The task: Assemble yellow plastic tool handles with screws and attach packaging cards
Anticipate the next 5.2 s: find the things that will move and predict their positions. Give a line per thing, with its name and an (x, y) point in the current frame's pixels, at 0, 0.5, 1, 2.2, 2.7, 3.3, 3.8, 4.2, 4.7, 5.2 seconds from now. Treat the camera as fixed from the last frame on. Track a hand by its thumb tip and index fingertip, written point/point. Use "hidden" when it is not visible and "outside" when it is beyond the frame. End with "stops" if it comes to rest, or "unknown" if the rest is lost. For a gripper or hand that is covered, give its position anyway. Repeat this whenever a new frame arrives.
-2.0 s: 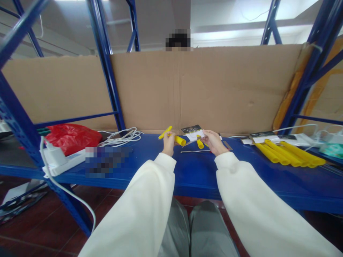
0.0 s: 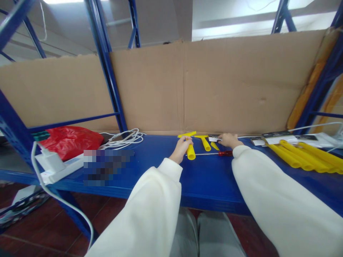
yellow plastic T-shaped tool handle: (190, 146) (192, 147) (193, 148) (185, 148) (177, 151) (180, 153) (181, 154) stops
left hand: (192, 143)/(191, 138) (194, 144)/(193, 140) (196, 145)/(195, 140) (191, 143)/(189, 139) (182, 148)/(183, 146) (186, 149)/(185, 147) (187, 150)/(187, 148) (189, 150)/(188, 149) stops
right hand: (219, 141)/(217, 140) (223, 138)/(220, 139) (221, 139)/(219, 138) (222, 146)/(220, 148) (219, 155)/(219, 154) (221, 151)/(221, 151) (221, 150)/(221, 151) (221, 150)/(221, 151) (224, 151)/(223, 151) (225, 151)/(224, 151)

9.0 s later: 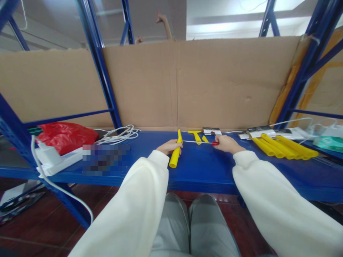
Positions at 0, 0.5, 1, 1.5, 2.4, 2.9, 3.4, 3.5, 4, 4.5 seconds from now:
right hand: (215, 145)/(215, 144) (215, 146)/(214, 144) (216, 146)/(214, 144) (215, 145)/(214, 144) (215, 146)/(214, 145) (216, 146)/(215, 145) (217, 149)/(215, 149) (215, 150)/(214, 150) (196, 142)/(195, 142) (190, 140)/(188, 141)

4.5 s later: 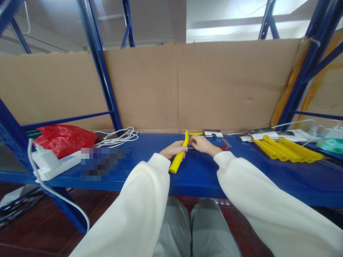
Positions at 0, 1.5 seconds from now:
right hand: (191, 142)/(189, 144) (219, 142)/(220, 142)

